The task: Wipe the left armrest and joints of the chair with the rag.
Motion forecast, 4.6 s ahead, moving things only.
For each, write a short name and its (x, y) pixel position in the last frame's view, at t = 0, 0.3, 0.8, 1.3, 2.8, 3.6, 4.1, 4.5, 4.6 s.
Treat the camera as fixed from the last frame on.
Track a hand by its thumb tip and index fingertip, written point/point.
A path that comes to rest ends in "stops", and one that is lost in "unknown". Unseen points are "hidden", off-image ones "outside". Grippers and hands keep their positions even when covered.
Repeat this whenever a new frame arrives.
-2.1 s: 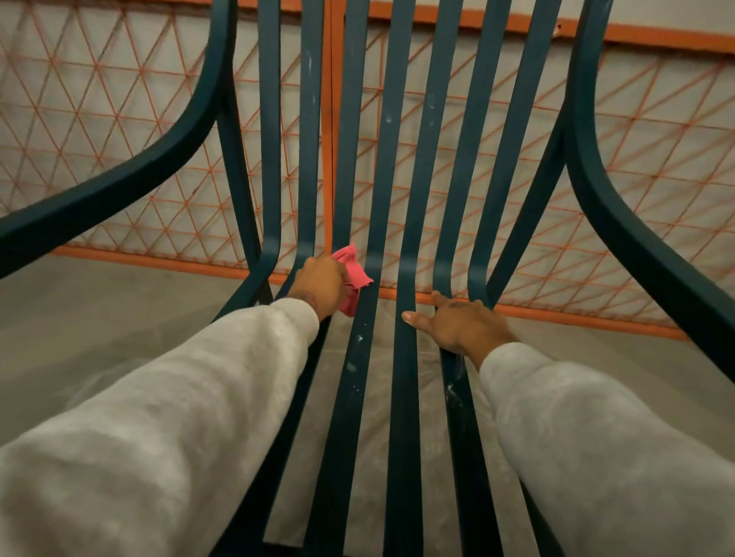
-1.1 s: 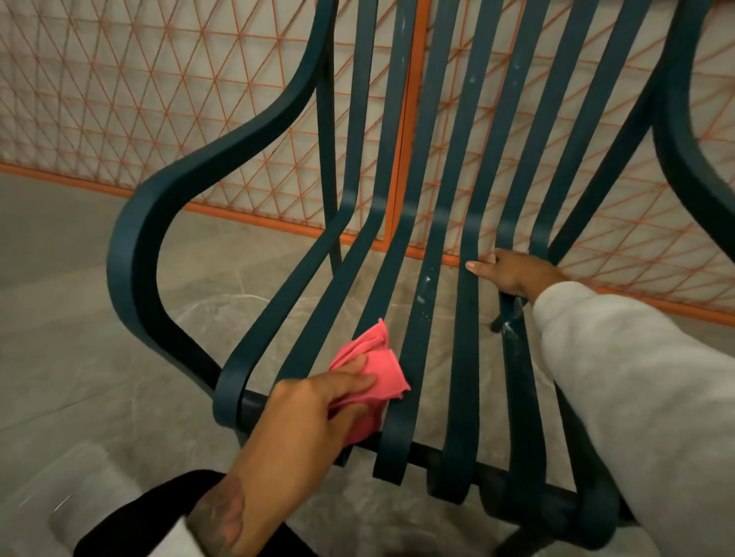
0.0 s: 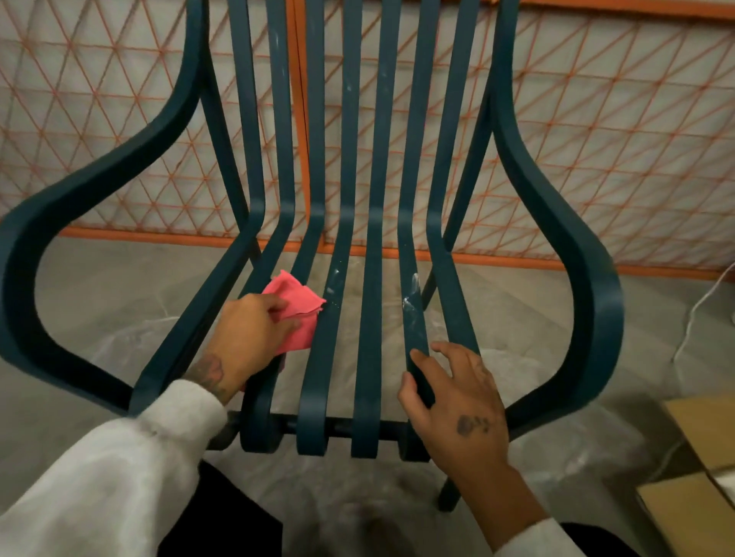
pink rag: (293, 310) (277, 342) (346, 332) (345, 296) (344, 299) (355, 227) (356, 276) (393, 281) (447, 305)
left hand: (299, 319)/(285, 300) (270, 322)/(270, 324) (350, 352)/(349, 327) (331, 305)/(328, 306) (344, 321)/(337, 325) (353, 243)/(351, 240) (343, 287)/(342, 288) (380, 274)/(392, 276) (430, 310)/(445, 308)
right hand: (414, 376)/(422, 357) (414, 379)/(422, 358) (412, 379)/(421, 356) (413, 379)/(420, 357) (415, 375)/(420, 353) (413, 373)/(420, 348) (412, 375)/(420, 350) (430, 335)/(425, 318) (453, 315)/(413, 308)

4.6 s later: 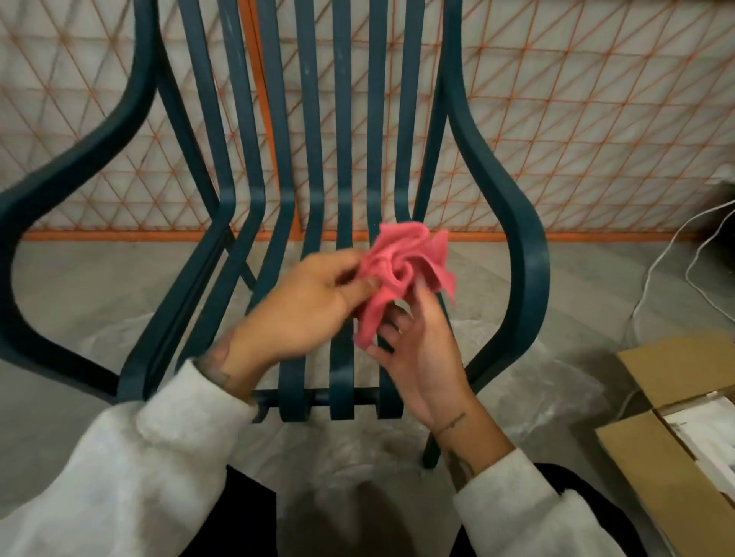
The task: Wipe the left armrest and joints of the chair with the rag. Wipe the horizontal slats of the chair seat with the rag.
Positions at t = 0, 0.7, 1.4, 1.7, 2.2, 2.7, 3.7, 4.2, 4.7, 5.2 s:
pink rag: (402, 271) (375, 349) (357, 362) (368, 337) (365, 289) (368, 300) (369, 282) (369, 220) (370, 212) (372, 239)
left hand: (385, 276)/(399, 273) (312, 345)/(312, 324) (306, 330)/(304, 322) (310, 332)/(303, 330) (339, 333)/(336, 315) (335, 325)/(336, 308) (317, 266)/(305, 243) (324, 261)/(308, 236) stops
right hand: (408, 280)/(375, 278) (365, 361)/(391, 326) (362, 386)/(346, 353) (372, 335)/(374, 312) (362, 299)/(373, 253) (360, 315)/(370, 263) (367, 310)/(371, 250) (365, 246)/(372, 208) (365, 240)/(374, 201) (374, 288)/(379, 232)

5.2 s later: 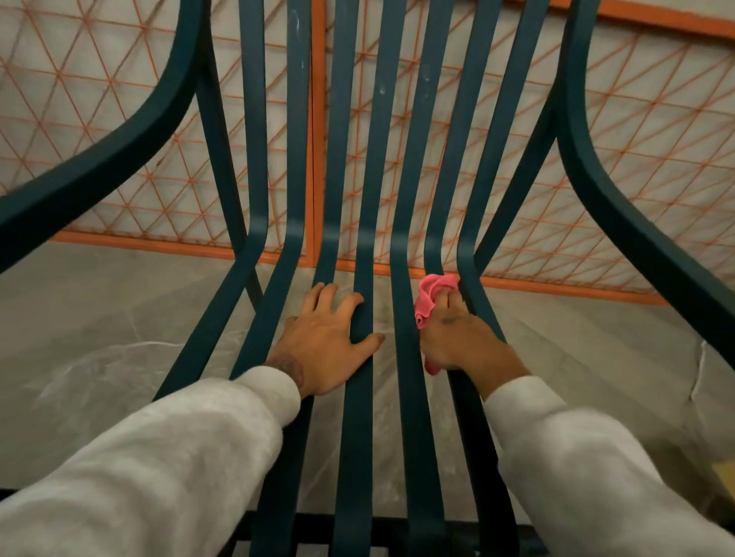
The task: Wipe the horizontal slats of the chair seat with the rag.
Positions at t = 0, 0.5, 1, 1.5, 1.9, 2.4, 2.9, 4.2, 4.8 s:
pink rag: (433, 300) (431, 290) (452, 248) (471, 336) (474, 336) (491, 389) (470, 317) (498, 400) (473, 328)
right hand: (433, 364)/(441, 292) (430, 328)/(434, 304) (454, 266)/(455, 255) (471, 351)/(462, 326) (468, 348)/(463, 328) (498, 435)/(495, 384) (463, 317)/(466, 306) (495, 446)/(499, 395) (472, 343)/(469, 328)

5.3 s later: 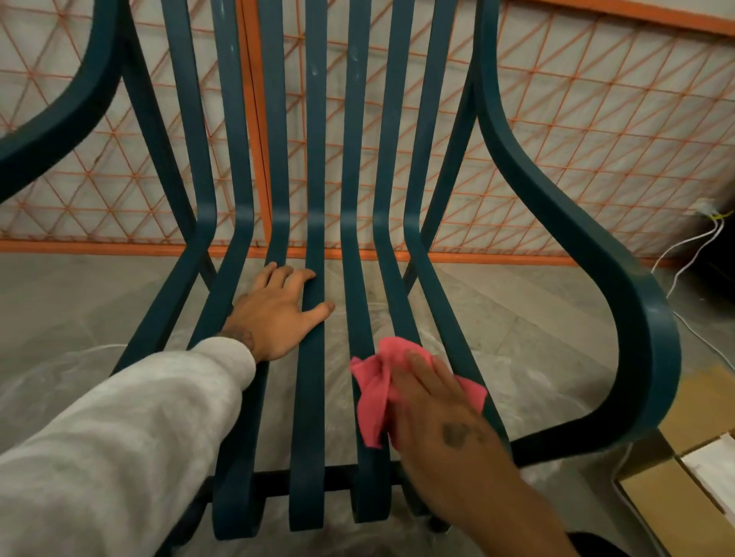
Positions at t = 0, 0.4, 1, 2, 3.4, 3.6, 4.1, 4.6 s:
pink rag: (394, 382) (363, 262) (379, 336) (324, 244) (298, 250) (298, 233) (299, 245) (305, 276)
left hand: (333, 301)/(312, 269) (332, 300)/(313, 268) (332, 301)/(313, 268) (283, 299)/(276, 270) (284, 298)/(283, 253) (292, 308)/(275, 252) (292, 303)/(280, 249) (285, 295)/(285, 262)
right hand: (397, 409)/(379, 364) (354, 270)/(357, 268) (380, 362)/(370, 319) (321, 259)/(315, 245) (292, 263)/(289, 233) (299, 251)/(303, 213) (298, 262)/(303, 237) (303, 271)/(296, 269)

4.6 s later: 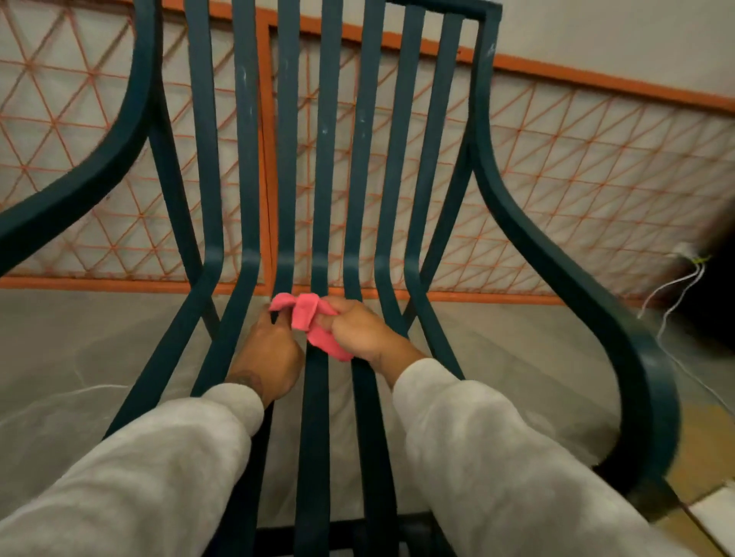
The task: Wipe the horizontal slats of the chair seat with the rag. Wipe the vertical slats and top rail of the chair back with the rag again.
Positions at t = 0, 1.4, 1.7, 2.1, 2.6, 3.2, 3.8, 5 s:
pink rag: (311, 319) (645, 361) (612, 316) (612, 342) (508, 247) (485, 222) (493, 229) (239, 163)
left hand: (291, 337)/(290, 304) (560, 320)/(620, 285) (538, 299)/(598, 295) (517, 291)/(593, 269) (275, 189)/(282, 171) (138, 196)/(137, 138) (148, 159)/(137, 111) (141, 154)/(131, 91)
right hand: (310, 315)/(302, 312) (640, 379)/(636, 322) (632, 316)/(601, 292) (636, 341)/(594, 328) (542, 244)/(523, 245) (514, 228)/(493, 251) (517, 235)/(495, 247) (255, 197)/(223, 151)

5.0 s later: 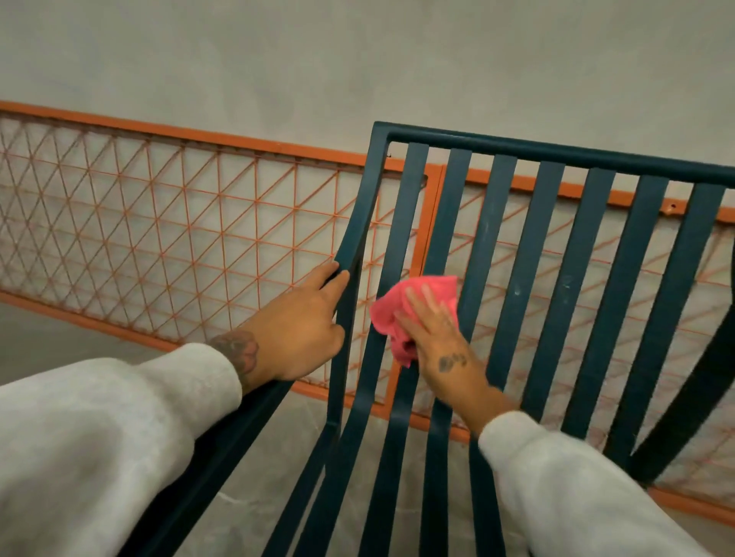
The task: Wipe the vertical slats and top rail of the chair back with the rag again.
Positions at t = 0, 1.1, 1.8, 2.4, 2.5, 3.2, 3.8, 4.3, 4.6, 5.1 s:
pink rag: (413, 312) (378, 469) (443, 361) (468, 246) (455, 314) (470, 249) (476, 225) (436, 383) (455, 340) (462, 370)
right hand: (420, 347)/(403, 301) (395, 466)/(366, 457) (454, 355)/(431, 339) (478, 278)/(455, 232) (471, 345)/(453, 295) (473, 283)/(456, 230) (488, 257)/(465, 206) (448, 417)/(426, 368) (478, 339)/(450, 312) (482, 400)/(454, 357)

